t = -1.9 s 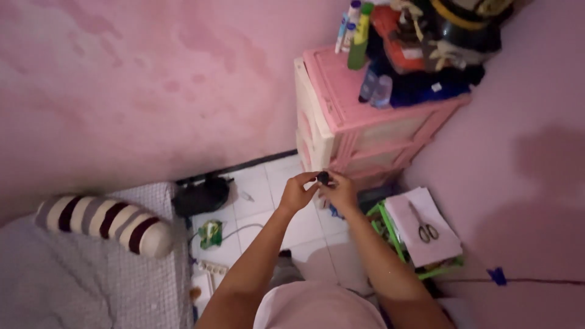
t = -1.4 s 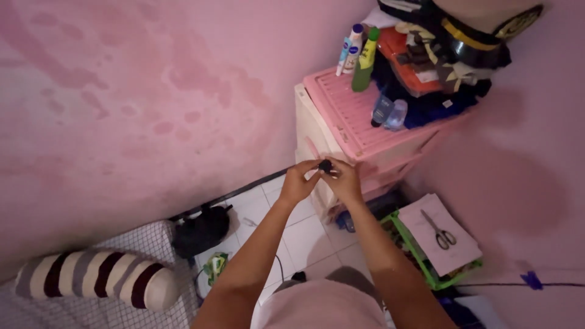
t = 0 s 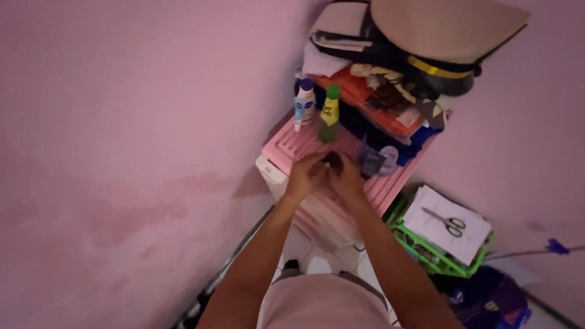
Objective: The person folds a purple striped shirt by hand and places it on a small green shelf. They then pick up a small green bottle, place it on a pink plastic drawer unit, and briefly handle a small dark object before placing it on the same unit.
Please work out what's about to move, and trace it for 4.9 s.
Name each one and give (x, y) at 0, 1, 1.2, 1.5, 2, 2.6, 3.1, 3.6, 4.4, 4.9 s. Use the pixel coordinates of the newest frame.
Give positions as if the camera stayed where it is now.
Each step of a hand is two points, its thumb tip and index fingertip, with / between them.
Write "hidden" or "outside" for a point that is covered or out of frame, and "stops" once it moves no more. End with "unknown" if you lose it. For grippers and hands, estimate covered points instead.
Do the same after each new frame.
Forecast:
small dark bottle: (334, 162) (335, 148) stops
left hand: (329, 166)/(328, 154) (333, 155)/(336, 141) (333, 155)/(337, 140) (333, 156)/(336, 141) (333, 156)/(336, 139) (332, 160)/(332, 141) (328, 171)/(328, 156) (328, 181)/(330, 165) (382, 208)/(385, 196) (431, 254)/(433, 241)
right hand: (326, 165)/(334, 151) (331, 153)/(340, 137) (333, 155)/(344, 137) (332, 156)/(345, 137) (332, 155)/(345, 136) (329, 158)/(345, 140) (321, 174)/(343, 149) (326, 181)/(344, 157) (377, 207)/(383, 189) (428, 252)/(438, 234)

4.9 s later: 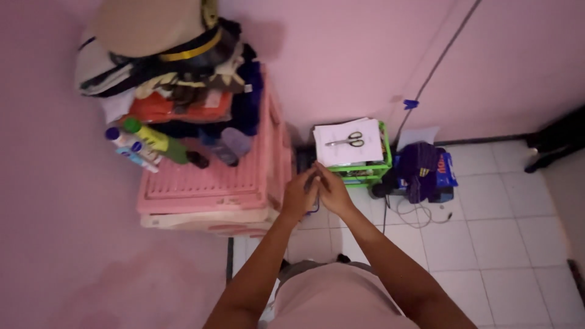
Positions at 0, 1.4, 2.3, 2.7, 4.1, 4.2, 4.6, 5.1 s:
left hand: (318, 181)/(315, 170) (360, 230)/(369, 219) (480, 323)/(497, 310) outside/(520, 322) (529, 206)/(532, 194) (549, 201)/(547, 189) (582, 207)/(572, 192) (578, 185)/(568, 171)
right hand: (317, 181)/(315, 162) (358, 232)/(373, 216) (484, 328)/(517, 326) outside (543, 215)/(558, 206) (563, 210)/(578, 199) (584, 208)/outside outside

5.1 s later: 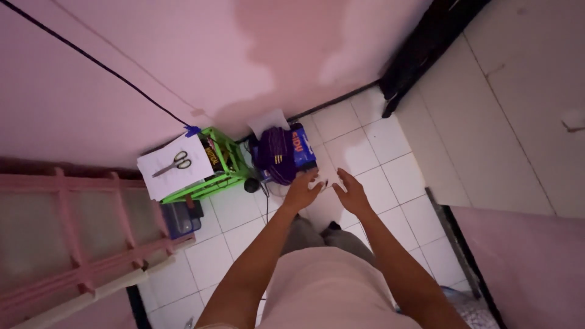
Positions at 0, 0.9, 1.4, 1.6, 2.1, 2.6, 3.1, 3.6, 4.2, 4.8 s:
left hand: (322, 185)/(317, 170) (328, 178)/(321, 171) (325, 181)/(321, 177) (322, 179)/(318, 176) (320, 179)/(318, 181) (319, 182)/(322, 185) (322, 175)/(325, 180) (335, 168)/(337, 173) (350, 143)/(349, 145) (326, 178)/(325, 177)
right hand: (334, 185)/(340, 169) (338, 173)/(340, 162) (337, 175)/(338, 171) (331, 175)/(332, 170) (324, 177)/(324, 172) (318, 172)/(320, 175) (322, 174)/(324, 178) (336, 170)/(339, 172) (354, 142)/(351, 143) (331, 177)/(329, 179)

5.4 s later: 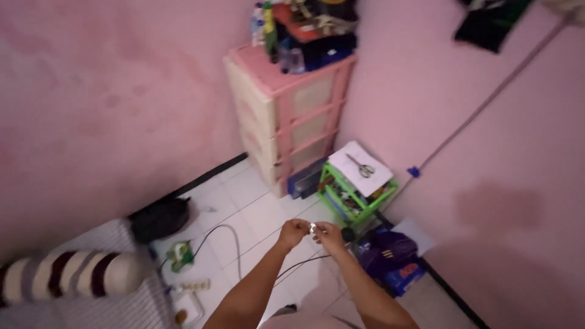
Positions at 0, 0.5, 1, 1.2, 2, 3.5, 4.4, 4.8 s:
small silver coin: (313, 228) (272, 228) (278, 186) (285, 171) (279, 102) (290, 81) stops
left hand: (312, 227)/(311, 227) (270, 227)/(269, 225) (279, 182)/(277, 180) (285, 168)/(283, 164) (271, 95)/(272, 90) (285, 71)/(286, 69) stops
right hand: (313, 227)/(314, 225) (273, 226)/(274, 223) (281, 183)/(280, 181) (287, 166)/(287, 164) (274, 95)/(277, 95) (288, 75)/(291, 71) (285, 71)/(286, 64) (285, 72)/(287, 66)

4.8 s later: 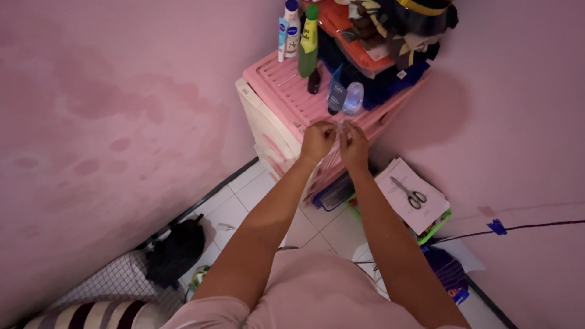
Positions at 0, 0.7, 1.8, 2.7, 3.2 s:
left hand: (335, 132)/(337, 127) (309, 165)/(311, 160) (329, 250)/(330, 246) (240, 277)/(240, 274) (225, 259)/(224, 262)
right hand: (342, 132)/(344, 122) (325, 145)/(334, 135) (344, 222)/(343, 198) (269, 254)/(270, 241) (247, 245)/(252, 245)

